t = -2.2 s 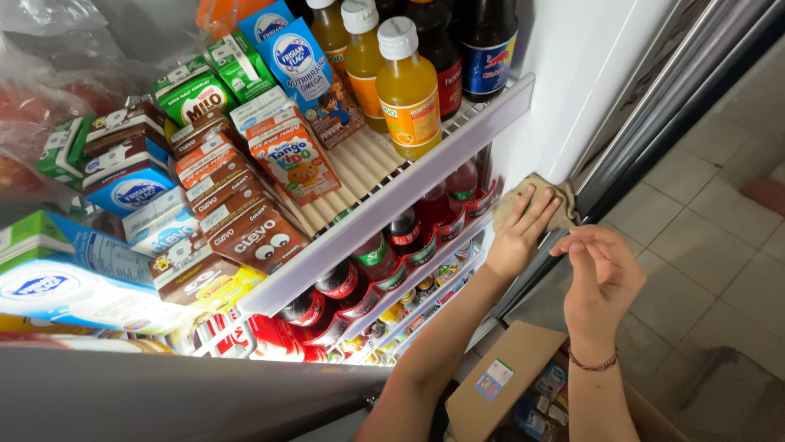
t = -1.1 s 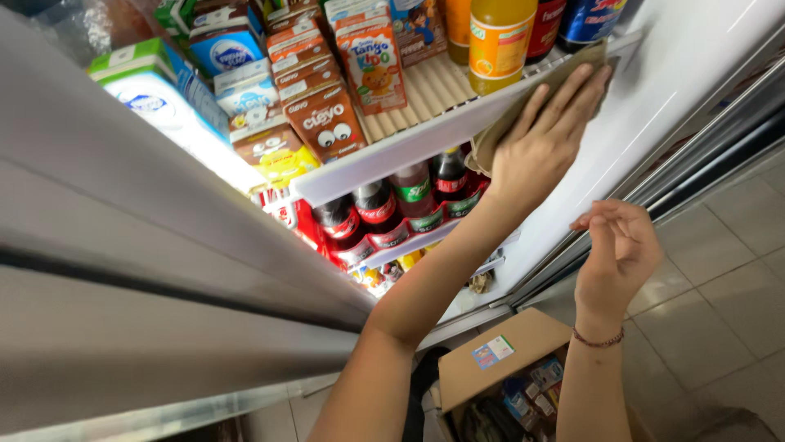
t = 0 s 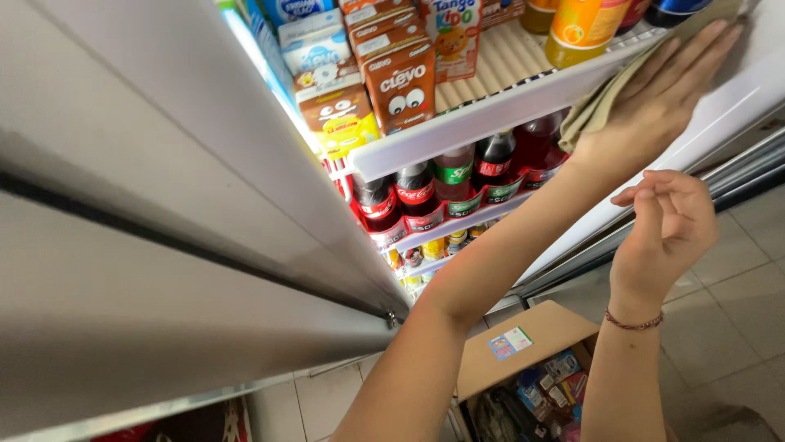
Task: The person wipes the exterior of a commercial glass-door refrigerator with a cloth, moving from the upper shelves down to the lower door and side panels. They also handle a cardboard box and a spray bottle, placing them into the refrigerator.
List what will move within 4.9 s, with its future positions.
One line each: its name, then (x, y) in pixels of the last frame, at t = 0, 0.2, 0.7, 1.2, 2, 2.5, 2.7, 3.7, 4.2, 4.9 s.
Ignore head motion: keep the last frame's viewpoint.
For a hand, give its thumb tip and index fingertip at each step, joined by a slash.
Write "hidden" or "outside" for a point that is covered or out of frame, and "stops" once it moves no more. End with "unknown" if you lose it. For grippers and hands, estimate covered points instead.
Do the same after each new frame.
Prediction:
tan cleaning cloth: (644, 71) (540, 121) (643, 85) (422, 164) (469, 238) (545, 203) (473, 234) (392, 255) (369, 263) (223, 98)
left hand: (677, 92)/(718, 31) (556, 144)/(578, 98) (655, 108)/(698, 54) (439, 180)/(443, 138) (482, 244)/(496, 225) (558, 211)/(576, 187) (495, 238)/(507, 215) (422, 391)/(423, 374) (338, 421)/(337, 407) (276, 373)/(257, 353)
right hand: (645, 191)/(642, 185) (656, 194)/(654, 188) (656, 202)/(655, 193) (587, 211)/(585, 203) (557, 255)/(554, 249) (599, 269)/(594, 264) (575, 267)/(570, 262) (389, 269)/(386, 248) (354, 285)/(353, 262) (219, 162)/(167, 71)

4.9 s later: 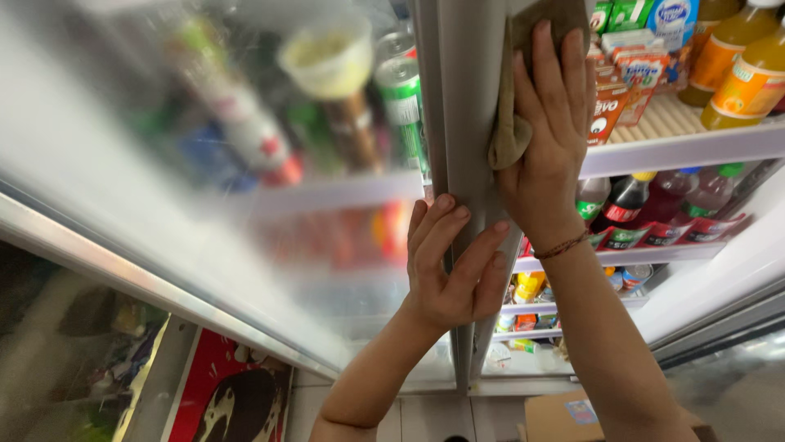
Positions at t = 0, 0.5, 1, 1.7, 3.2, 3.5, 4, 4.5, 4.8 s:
tan cleaning cloth: (540, 74) outside (530, 113) (503, 307) (521, 307) (518, 312) (571, 347) outside outside
left hand: (497, 253)/(502, 227) (510, 206)/(514, 181) (534, 240)/(537, 220) (508, 374)/(517, 362) (514, 381)/(528, 372) (511, 388)/(525, 379) (520, 387)/(535, 378) outside outside
right hand: (508, 113)/(521, 55) (518, 89)/(535, 38) (492, 176)/(503, 137) (483, 341)/(488, 319) (493, 335)/(493, 321) (494, 342)/(496, 327) (546, 388)/(545, 381) outside outside

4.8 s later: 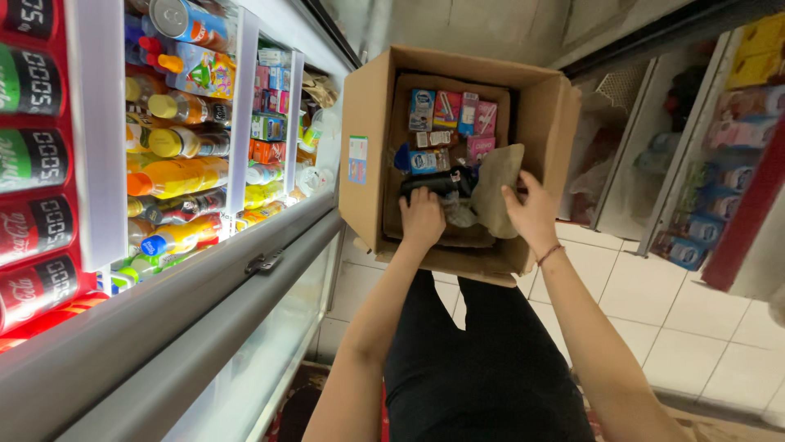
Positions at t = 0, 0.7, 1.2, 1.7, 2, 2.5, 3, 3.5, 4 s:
tan cleaning cloth: (497, 190) (360, 287) (360, 287) (360, 287) hidden hidden hidden hidden hidden
gray-green striped rag: (454, 211) (406, 114) hidden hidden hidden hidden hidden hidden hidden
left hand: (436, 212)/(433, 199) (417, 163)/(405, 86) unknown
right hand: (503, 189)/(516, 172) (424, 107)/(413, 100) outside unknown

